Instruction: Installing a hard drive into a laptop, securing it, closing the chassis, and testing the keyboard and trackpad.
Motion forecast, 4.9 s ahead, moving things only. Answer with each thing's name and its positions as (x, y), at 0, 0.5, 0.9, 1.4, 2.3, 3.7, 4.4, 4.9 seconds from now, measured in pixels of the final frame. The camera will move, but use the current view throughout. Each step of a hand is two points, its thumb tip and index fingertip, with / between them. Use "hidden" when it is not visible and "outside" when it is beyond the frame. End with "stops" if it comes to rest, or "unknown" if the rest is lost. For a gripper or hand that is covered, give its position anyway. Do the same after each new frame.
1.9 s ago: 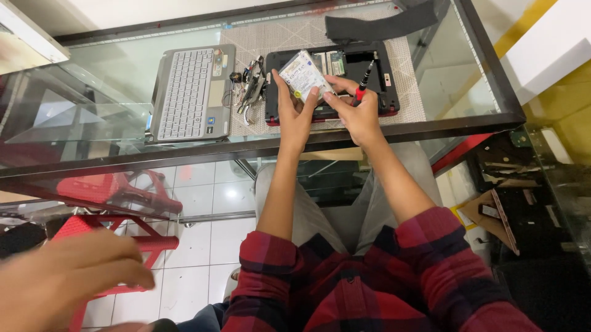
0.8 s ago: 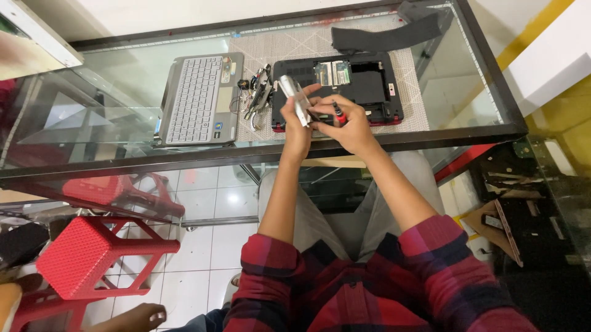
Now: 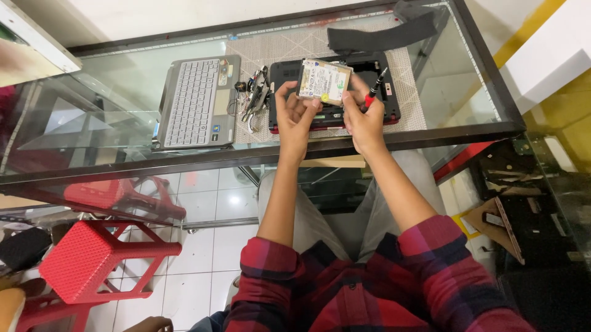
silver hard drive: (324, 82) (322, 83) (325, 85) (349, 79) (419, 80) (421, 77) (426, 81) (426, 81)
red and black screwdriver: (373, 92) (349, 102) (370, 95) (394, 86) (444, 76) (412, 88) (401, 82) (409, 88)
red Toshiba laptop: (334, 103) (334, 103) (334, 103) (334, 103) (334, 103) (334, 103) (334, 103) (327, 87)
left hand: (316, 101)/(297, 83) (318, 103)/(300, 83) (318, 100)/(294, 76) (323, 104)/(312, 79) (354, 130)/(351, 111) (354, 129)/(349, 116) (353, 129)/(349, 117) (351, 127)/(348, 110)
right hand: (346, 95)/(350, 75) (320, 114)/(334, 78) (340, 95)/(331, 96) (368, 85)/(363, 95) (432, 84)/(440, 85) (411, 101)/(416, 92) (403, 92)/(408, 93) (356, 124)/(360, 106)

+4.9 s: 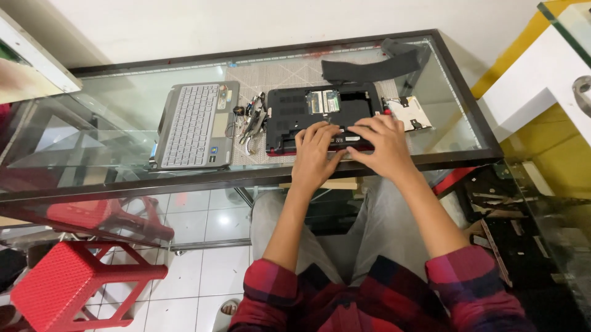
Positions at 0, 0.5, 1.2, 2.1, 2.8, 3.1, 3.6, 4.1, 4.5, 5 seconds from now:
red Toshiba laptop: (325, 117) (328, 116) (328, 114) (326, 72) (336, 79) (332, 115) (329, 113) (331, 97) (318, 103) (320, 112)
left hand: (343, 151)/(340, 135) (307, 139)/(310, 130) (308, 140)/(300, 137) (309, 140)/(303, 134) (272, 132)/(286, 116) (303, 131)/(292, 124) (293, 129)/(291, 123) (291, 133)/(284, 128) (284, 125)/(268, 112) (245, 98)/(254, 100)
right hand: (348, 148)/(351, 132) (337, 153)/(332, 130) (349, 141)/(338, 117) (351, 91)/(336, 77) (366, 86)/(365, 85) (361, 104)/(359, 105) (355, 100)/(352, 93) (355, 103)/(357, 101) (347, 121)/(345, 124) (339, 126)/(333, 126)

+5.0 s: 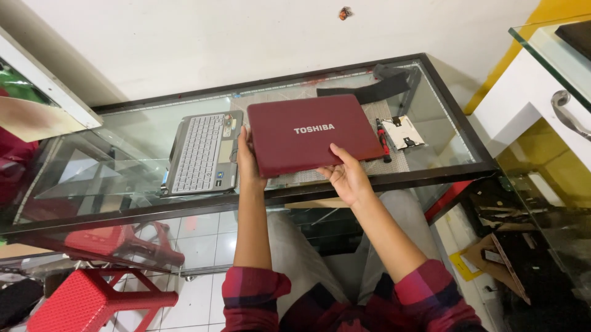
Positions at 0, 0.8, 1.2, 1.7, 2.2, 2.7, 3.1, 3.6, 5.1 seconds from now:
left hand: (246, 124)/(255, 125) (260, 153)/(259, 133) (270, 146)/(268, 133) (312, 178)/(289, 143) (303, 174)/(286, 149) (294, 171)/(284, 149) (294, 172)/(264, 138) (288, 177)/(264, 151) (279, 156)/(278, 147)
right hand: (333, 145)/(328, 146) (330, 145)/(329, 147) (333, 154)/(334, 158) (338, 175)/(330, 179) (346, 180)/(342, 177) (329, 170)/(321, 157) (326, 168)/(323, 159) (327, 169)/(325, 161) (342, 143)/(371, 127)

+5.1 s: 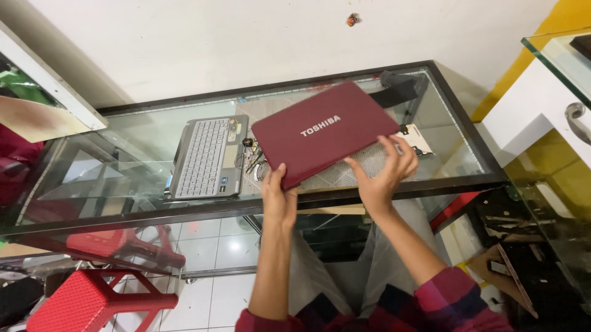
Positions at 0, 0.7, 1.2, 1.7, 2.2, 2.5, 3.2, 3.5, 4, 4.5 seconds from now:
red Toshiba laptop: (323, 132) (330, 139) (329, 167) (320, 152) (326, 156) (333, 153) stops
left hand: (283, 165)/(282, 155) (251, 169)/(288, 158) (275, 157)/(279, 151) (279, 164)/(277, 160) (297, 176)/(264, 176) (306, 185)/(273, 173) (310, 196)/(272, 182) (306, 193)/(273, 180) (304, 197)/(272, 178) (302, 197)/(273, 178)
right hand: (348, 153)/(378, 138) (366, 142)/(369, 122) (375, 131)/(356, 138) (368, 158)/(370, 143) (374, 147)/(372, 143) (372, 143)/(378, 140) (374, 151)/(383, 143) (338, 187)/(332, 162) (340, 192)/(336, 167) (341, 184)/(335, 170)

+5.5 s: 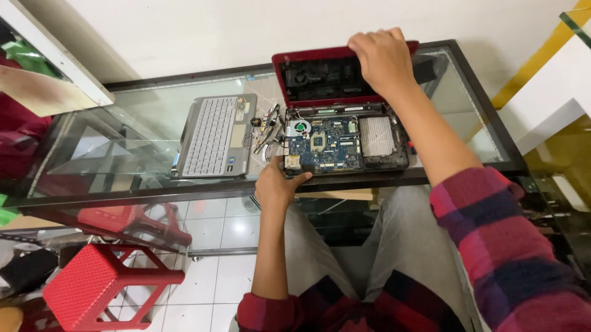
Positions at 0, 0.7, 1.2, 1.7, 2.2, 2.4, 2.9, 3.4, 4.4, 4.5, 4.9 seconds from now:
red Toshiba laptop: (339, 118) (339, 110) (345, 108) (351, 100) stops
silver keyboard and palmrest panel: (215, 136) (215, 136) (215, 136) (215, 136) (218, 138) (218, 137) (201, 127) (261, 89) (359, 138) (357, 138) (349, 133)
left hand: (310, 173)/(280, 161) (310, 174)/(281, 162) (312, 178)/(283, 162) (310, 182)/(285, 163) (216, 159)/(174, 163) (214, 159)/(175, 162) (165, 148)/(152, 147) (200, 125)/(190, 120) (311, 160)/(294, 137) (326, 183)/(300, 140) (308, 166)/(287, 137)
right hand: (354, 44)/(353, 51) (354, 60)/(357, 24) (368, 102)/(363, 93) (368, 115)/(365, 101) (368, 115)/(365, 102) (369, 114)/(366, 102) (370, 115)/(368, 100) (372, 105)/(370, 90) (351, 163)/(354, 154) (350, 161)/(354, 151) (338, 155)/(339, 160)

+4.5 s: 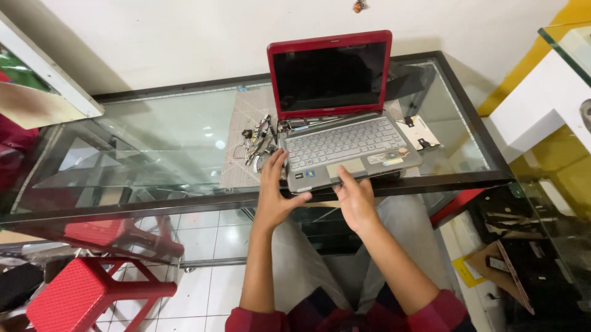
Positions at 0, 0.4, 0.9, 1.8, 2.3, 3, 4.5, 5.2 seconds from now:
silver keyboard and palmrest panel: (346, 148) (337, 145) (337, 148) (334, 150) (335, 150) (335, 150) (332, 144) (331, 145)
black cloth strip: (403, 87) (403, 87) (403, 87) (403, 87) (403, 87) (401, 82) (382, 133) (376, 152)
left hand: (315, 195)/(288, 152) (297, 178)/(276, 149) (296, 182)/(280, 155) (306, 189)/(288, 165) (320, 187)/(306, 163) (318, 187)/(305, 162) (301, 158)/(280, 142) (318, 169)/(301, 139)
right hand: (339, 172)/(344, 161) (327, 166)/(328, 171) (344, 185)/(343, 175) (377, 184)/(374, 196) (412, 113)/(408, 108) (404, 88)/(404, 89) (399, 136)/(397, 126) (380, 152)/(387, 134)

